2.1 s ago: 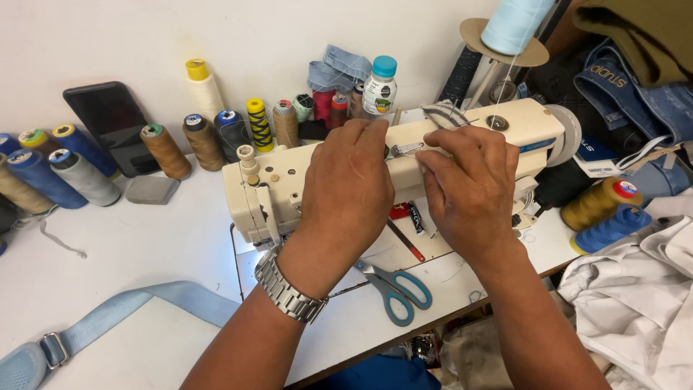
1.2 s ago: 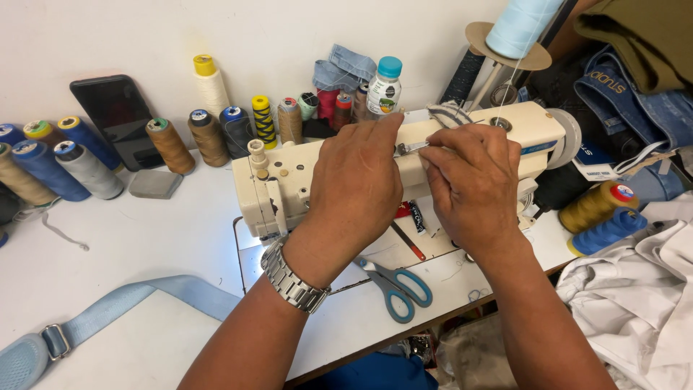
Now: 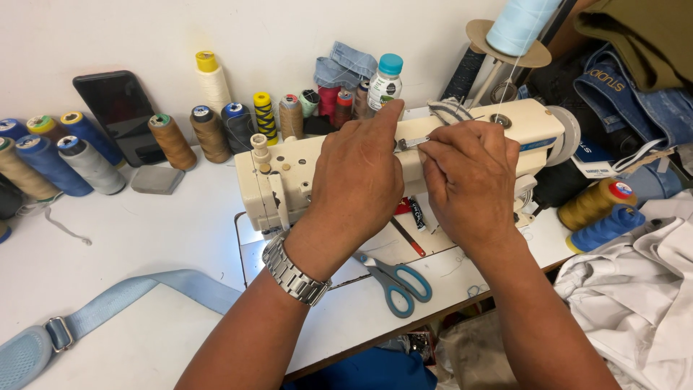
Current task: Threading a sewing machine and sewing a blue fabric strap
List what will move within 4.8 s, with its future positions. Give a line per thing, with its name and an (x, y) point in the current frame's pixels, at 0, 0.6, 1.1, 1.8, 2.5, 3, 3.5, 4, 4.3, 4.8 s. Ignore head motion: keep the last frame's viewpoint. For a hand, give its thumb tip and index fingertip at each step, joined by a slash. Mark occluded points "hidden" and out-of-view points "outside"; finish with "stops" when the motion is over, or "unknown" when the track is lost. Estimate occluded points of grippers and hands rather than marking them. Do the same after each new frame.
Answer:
light blue sewing thread: (420, 142) (421, 141) (420, 146) (415, 140) (410, 141) (396, 153) (390, 156) (387, 155) (386, 153) (390, 150)
left hand: (384, 154)/(395, 102) (384, 154)/(396, 104) (397, 153)/(398, 139) (387, 120)/(385, 116) (378, 137)/(368, 126) (381, 157)/(386, 161) (380, 152)/(381, 164) (376, 154)/(379, 163) (373, 155)/(377, 159) (359, 164)/(369, 155)
right hand: (425, 151)/(420, 149) (424, 149)/(420, 150) (423, 149)/(418, 155) (425, 153)/(422, 153) (426, 153)/(422, 153) (415, 180)/(413, 162) (400, 158)/(391, 146) (396, 155)/(389, 144) (402, 152)/(392, 146) (405, 150)/(394, 147)

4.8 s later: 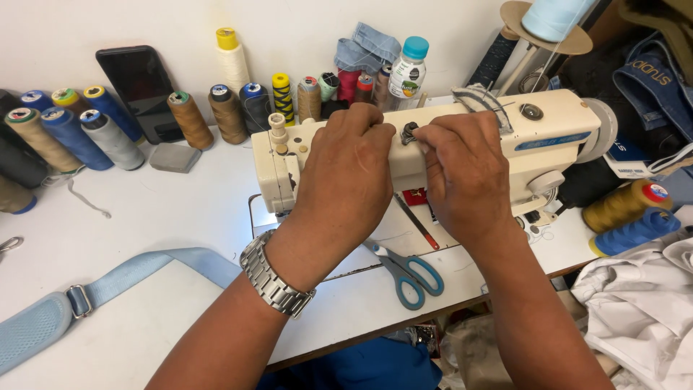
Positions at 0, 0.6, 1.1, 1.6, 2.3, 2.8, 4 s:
left hand: (377, 149)/(388, 141) (399, 140)/(401, 149) (404, 135)/(401, 149) (403, 156)/(404, 121) (393, 151)/(389, 151) (388, 149)/(386, 153) (401, 144)/(401, 147)
right hand: (427, 137)/(416, 133) (428, 137)/(423, 136) (435, 139)/(429, 135) (436, 138)/(430, 132) (427, 135)/(419, 135) stops

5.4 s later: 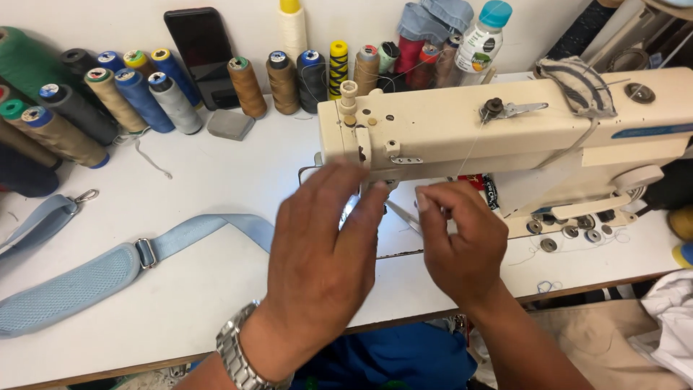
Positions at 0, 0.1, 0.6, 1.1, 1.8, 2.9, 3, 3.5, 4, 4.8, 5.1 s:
light blue sewing thread: (463, 160) (459, 163) (425, 172) (422, 163) (420, 161) (417, 160) (419, 160) (427, 159) (415, 178) (420, 165) (419, 165)
left hand: (371, 207)/(379, 184) (376, 190)/(380, 157) (398, 150)/(403, 150) (400, 152)/(403, 150) (399, 152)/(402, 148) (407, 164)/(402, 146) (409, 156)/(409, 134) (419, 136)/(409, 149) (403, 190)/(397, 194) (372, 174)/(390, 143) (370, 177)/(392, 142)
right hand: (425, 195)/(420, 192) (426, 190)/(418, 184) (428, 180)/(421, 174) (428, 168)/(418, 163) (427, 166)/(418, 161) (423, 163)/(417, 156) (423, 162)/(417, 154) (431, 169)/(435, 150) (407, 207)/(411, 189) (413, 180)/(407, 175) (412, 179)/(406, 173)

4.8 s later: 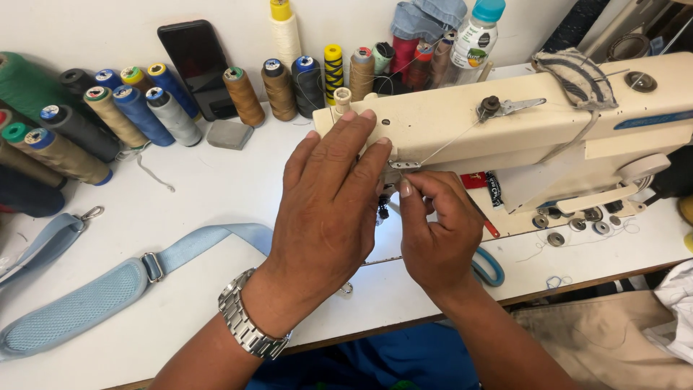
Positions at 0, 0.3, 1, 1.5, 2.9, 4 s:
light blue sewing thread: (417, 166) (416, 167) (438, 154) (415, 175) (381, 226) (417, 164)
left hand: (367, 179)/(384, 146) (366, 182)/(385, 146) (411, 162)/(405, 162) (375, 190)/(375, 187) (370, 235)/(366, 234) (347, 202)/(352, 188)
right hand: (410, 182)/(404, 177) (409, 180)/(403, 174) (420, 181)/(407, 180) (424, 195)/(426, 187) (393, 231)/(392, 224) (388, 194)/(383, 187)

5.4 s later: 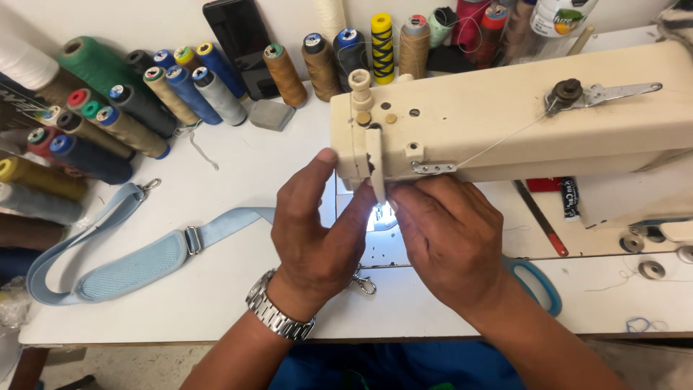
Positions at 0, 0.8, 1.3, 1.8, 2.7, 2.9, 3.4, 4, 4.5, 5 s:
light blue sewing thread: (455, 167) (379, 200) (402, 188) (380, 195) (431, 187) (442, 208) (380, 233) (433, 200) (424, 205) (408, 214)
left hand: (365, 186)/(363, 179) (314, 241)/(320, 247) (344, 205)/(354, 211) (346, 206)/(360, 223) (358, 264)/(361, 265) (364, 259)/(364, 264) (349, 249)/(351, 252) (357, 252)/(357, 253) (362, 253)/(362, 253) (362, 253)/(362, 253)
right hand: (397, 196)/(394, 190) (391, 205)/(387, 195) (410, 201)/(409, 189) (367, 229)/(367, 203) (428, 205)/(417, 197) (450, 247)/(435, 241) (376, 240)/(367, 241) (466, 201)/(457, 194) (459, 195)/(449, 191) (424, 230)/(423, 224)

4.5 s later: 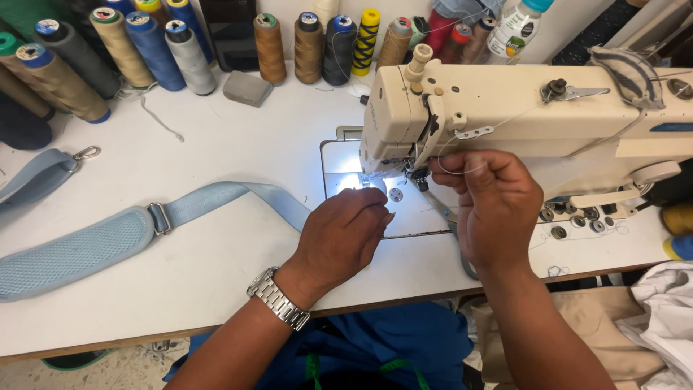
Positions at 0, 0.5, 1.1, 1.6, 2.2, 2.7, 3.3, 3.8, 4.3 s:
light blue sewing thread: (448, 169) (438, 176) (457, 184) (422, 184) (438, 167) (452, 182) hidden hidden hidden
left hand: (387, 214)/(386, 215) (386, 214)/(386, 214) (387, 215)/(387, 215) (383, 212)/(381, 211) (382, 213)/(383, 213) (367, 220)/(367, 223) (380, 249)/(399, 244) (363, 216)/(361, 215) (352, 212)/(359, 204)
right hand: (480, 160)/(466, 159) (460, 185)/(452, 183) (475, 207)/(464, 205) (424, 195)/(418, 196) (460, 170)/(456, 175) (473, 195)/(475, 186) (397, 246)/(392, 254) (407, 214)/(400, 211) (443, 205)/(445, 198)

